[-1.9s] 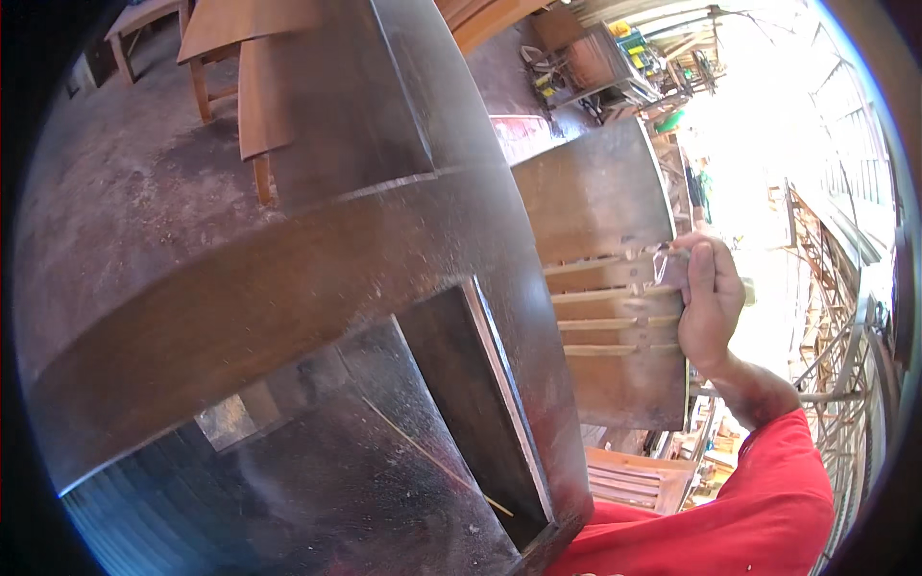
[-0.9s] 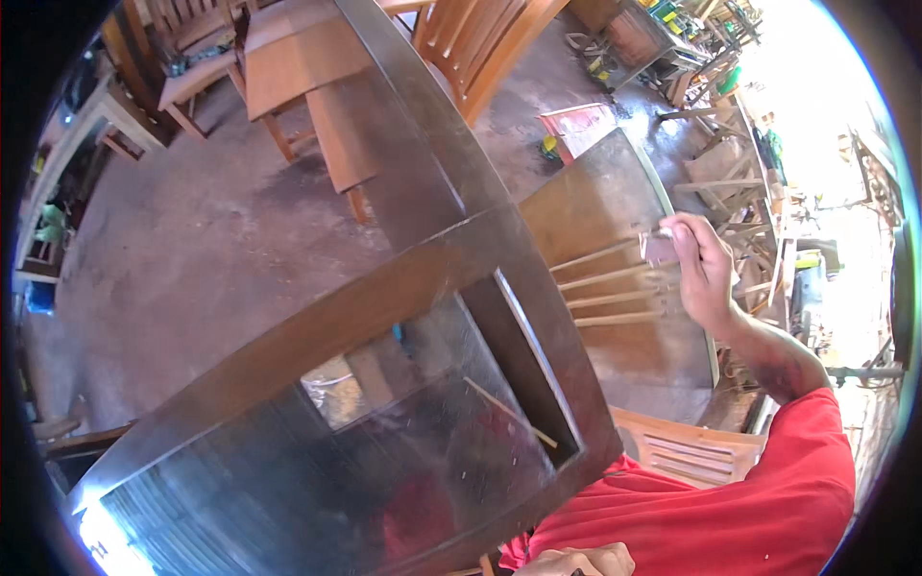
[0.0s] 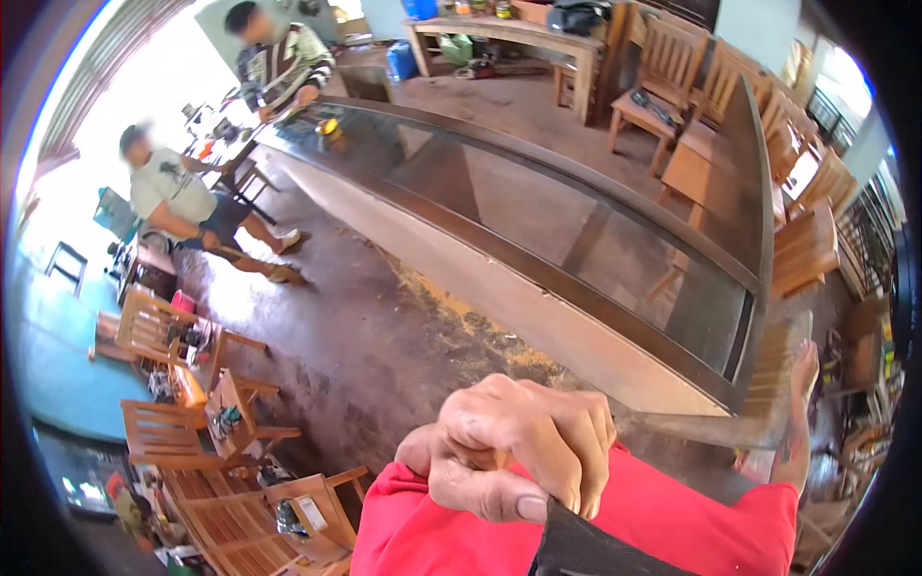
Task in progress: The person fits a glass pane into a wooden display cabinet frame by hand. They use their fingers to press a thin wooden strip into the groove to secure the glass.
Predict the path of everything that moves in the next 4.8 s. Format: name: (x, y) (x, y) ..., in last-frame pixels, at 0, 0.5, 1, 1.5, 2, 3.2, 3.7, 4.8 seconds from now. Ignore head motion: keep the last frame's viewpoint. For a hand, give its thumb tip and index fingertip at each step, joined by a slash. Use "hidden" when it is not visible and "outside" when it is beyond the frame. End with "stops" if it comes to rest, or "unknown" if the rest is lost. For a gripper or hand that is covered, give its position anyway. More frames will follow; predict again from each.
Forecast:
small folded brown sandpaper: (760, 340) (677, 309) (540, 267) (477, 185) (441, 179) (434, 184) (461, 190) (480, 193)
left hand: (536, 518)/(559, 514) (306, 560)/(353, 569) (197, 275)/(240, 246) (209, 167)/(228, 132) (198, 154)/(211, 136) (284, 148)/(287, 154) (302, 132)/(297, 146) (303, 130)/(299, 142)
right hand: (804, 343)/(806, 341) (801, 315)/(801, 311) (555, 251)/(551, 252) (488, 170)/(485, 174) (448, 168)/(451, 172) (430, 179)/(442, 185) (453, 184)/(476, 193) (472, 183)/(496, 193)

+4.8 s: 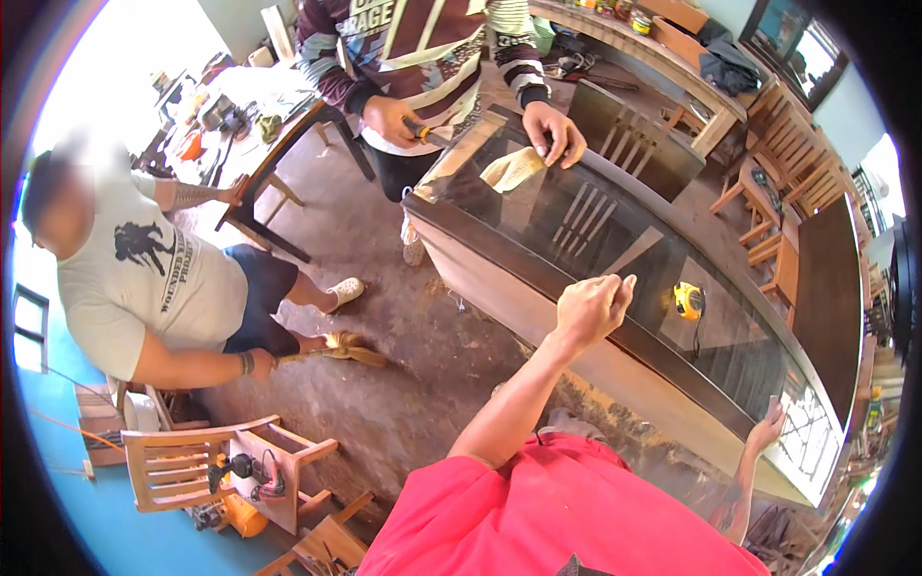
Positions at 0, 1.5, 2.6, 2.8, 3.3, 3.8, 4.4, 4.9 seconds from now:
small folded brown sandpaper: (772, 405) (753, 401) (759, 385) (766, 384) (686, 419) hidden hidden hidden
left hand: (633, 281)/(612, 300) (604, 268)/(583, 290) (617, 265)/(603, 281) (612, 280)/(600, 274) (529, 574)/(525, 575) (523, 570)/(529, 567) (473, 564)/(478, 565) (478, 555)/(484, 557)
right hand: (777, 403)/(779, 404) (762, 401)/(757, 400) (766, 386)/(761, 384) (776, 383)/(770, 375) (698, 413)/(691, 413) (641, 458)/(647, 451) (593, 502)/(601, 497) (629, 486)/(633, 482)

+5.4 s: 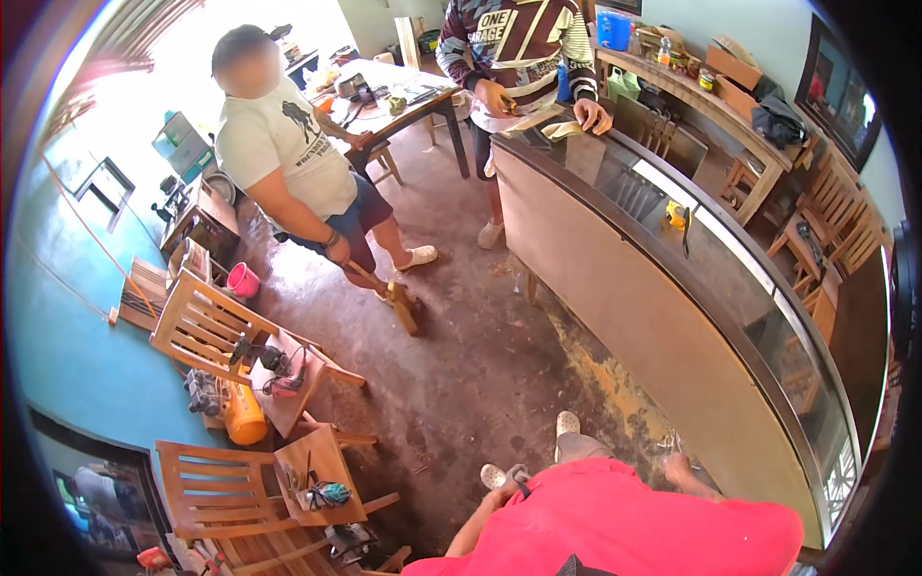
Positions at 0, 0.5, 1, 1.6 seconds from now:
left hand: (515, 481)/(520, 482) (515, 482)/(520, 487) (517, 398)/(510, 399) (646, 197)/(640, 213)
right hand: (663, 463)/(665, 465) (682, 430)/(699, 417) (805, 402)/(804, 406) (809, 406)/(803, 421)

